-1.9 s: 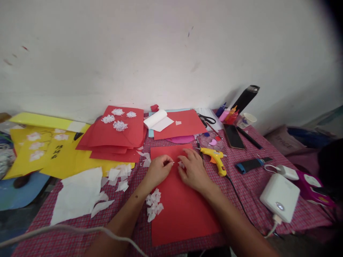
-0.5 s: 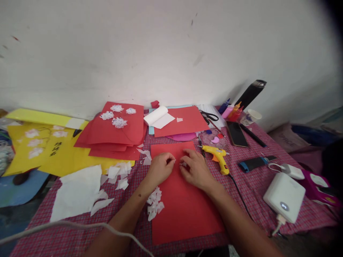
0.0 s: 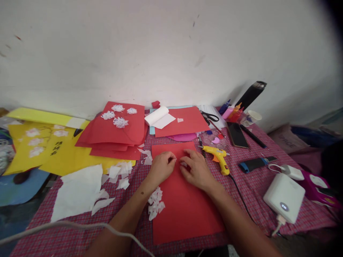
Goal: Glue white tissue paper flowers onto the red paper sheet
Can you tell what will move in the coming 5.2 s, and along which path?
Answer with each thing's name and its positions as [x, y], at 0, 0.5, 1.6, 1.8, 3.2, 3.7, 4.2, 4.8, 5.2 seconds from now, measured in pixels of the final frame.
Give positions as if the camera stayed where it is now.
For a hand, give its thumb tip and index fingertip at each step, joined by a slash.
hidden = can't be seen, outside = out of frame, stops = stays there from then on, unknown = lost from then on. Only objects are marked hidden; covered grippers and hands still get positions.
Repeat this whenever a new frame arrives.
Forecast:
yellow hot glue gun: [218, 155] [218, 155] [225, 144] [221, 144] [195, 147] [192, 147] [193, 147] [192, 149] [192, 150]
right hand: [183, 167]/[180, 161] [184, 166]/[181, 160] [225, 159]/[226, 156] [220, 157]/[223, 158] [197, 156]/[201, 157] [195, 155]/[201, 157] [196, 155]/[202, 157] [195, 157]/[200, 159] [195, 158]/[202, 160]

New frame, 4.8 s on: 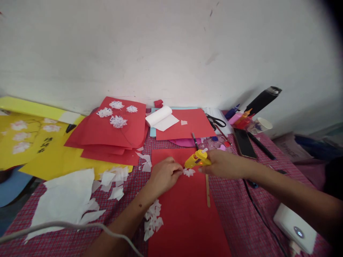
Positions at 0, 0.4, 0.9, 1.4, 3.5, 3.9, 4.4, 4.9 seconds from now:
yellow hot glue gun: [198, 158] [197, 159] [197, 159] [198, 159] hidden [223, 165] [226, 166] [225, 168]
left hand: [180, 171]/[183, 173] [180, 172]/[183, 174] [180, 171]/[183, 173] [180, 172]/[182, 174] [180, 167]/[184, 167] [178, 167]/[183, 165] [174, 166]/[179, 161] [135, 201]/[142, 196]

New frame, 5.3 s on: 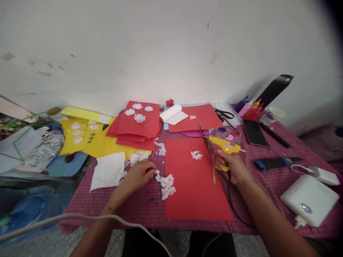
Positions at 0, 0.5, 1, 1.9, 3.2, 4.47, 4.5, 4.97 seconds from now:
yellow hot glue gun: [226, 147] [226, 148] [223, 155] [225, 167] [220, 139] [207, 140] stops
small white tissue petal: [157, 172] [158, 167] [193, 164] [205, 173] [193, 143] [191, 144] stops
left hand: [154, 170]/[156, 172] [156, 166]/[158, 169] [194, 165]/[189, 165] [206, 176]/[201, 173] [192, 143]/[193, 145] [189, 144]/[192, 146] stops
right hand: [217, 150]/[220, 156] [216, 151]/[220, 159] [207, 162]/[210, 159] [206, 171]/[209, 169] [215, 139]/[214, 150] [204, 142]/[212, 153] [204, 142]/[213, 153] [206, 144]/[217, 155]

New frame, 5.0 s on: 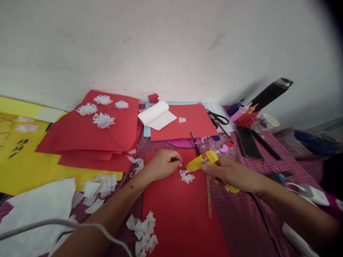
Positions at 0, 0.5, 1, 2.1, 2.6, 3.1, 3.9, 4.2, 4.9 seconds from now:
yellow hot glue gun: [206, 161] [221, 160] [236, 184] stops
small white tissue petal: [181, 164] [181, 165] [181, 167] [184, 172] stops
left hand: [178, 163]/[182, 165] [180, 163]/[182, 165] [181, 164]/[183, 169] [182, 166]/[180, 174] [180, 167]/[183, 171] [180, 168]/[183, 174] [177, 169]/[186, 175] [176, 168]/[187, 172] [118, 227]/[127, 212]
right hand: [202, 166]/[217, 184] [214, 164]/[225, 184] [234, 185]/[223, 199] [236, 186]/[225, 199] [234, 186]/[224, 200] [234, 186]/[224, 199] [233, 186]/[223, 197] [233, 187]/[223, 198] [234, 187]/[226, 195]

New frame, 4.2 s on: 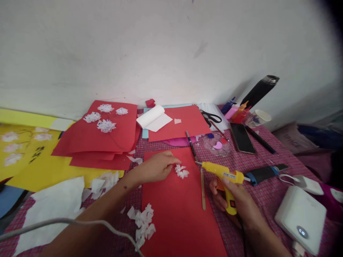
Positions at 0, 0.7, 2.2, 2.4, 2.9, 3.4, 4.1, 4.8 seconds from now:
yellow hot glue gun: [225, 176] [225, 177] [225, 179] [225, 179] [225, 181] [224, 193] [215, 191] [216, 194]
small white tissue petal: hidden [129, 216] [126, 227] [129, 225] [141, 212] [186, 201] [197, 206] [196, 207]
left hand: [170, 164]/[181, 168] [120, 215]/[128, 203] [119, 223]/[125, 223] [123, 224]/[129, 227] [141, 214]/[143, 210] [187, 205]/[181, 192] [196, 210]/[195, 209] [189, 208]/[193, 212]
right hand: [222, 178]/[214, 189] [223, 178]/[215, 186] [222, 181]/[216, 188] [222, 182]/[216, 188] [221, 186]/[214, 189] [204, 211]/[207, 198] [196, 205]/[201, 197] [195, 206]/[200, 202]

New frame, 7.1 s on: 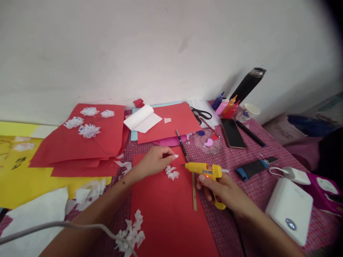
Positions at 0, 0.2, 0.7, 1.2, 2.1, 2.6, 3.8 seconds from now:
yellow hot glue gun: [208, 171] [203, 168] [196, 163] [194, 163] [195, 168] [220, 184] [220, 184]
small white tissue petal: [176, 156] [175, 155] [173, 155] [173, 155] [173, 155] [174, 160] [174, 166]
left hand: [175, 156]/[174, 160] [174, 155]/[174, 159] [171, 154]/[171, 159] [171, 155]/[171, 159] [171, 155]/[172, 159] [171, 159]/[172, 163] [166, 162]/[178, 166]
right hand: [199, 175]/[199, 188] [196, 171]/[197, 186] [189, 166]/[194, 179] [187, 166]/[196, 181] [187, 173]/[185, 176] [209, 186]/[211, 207] [209, 186]/[211, 205]

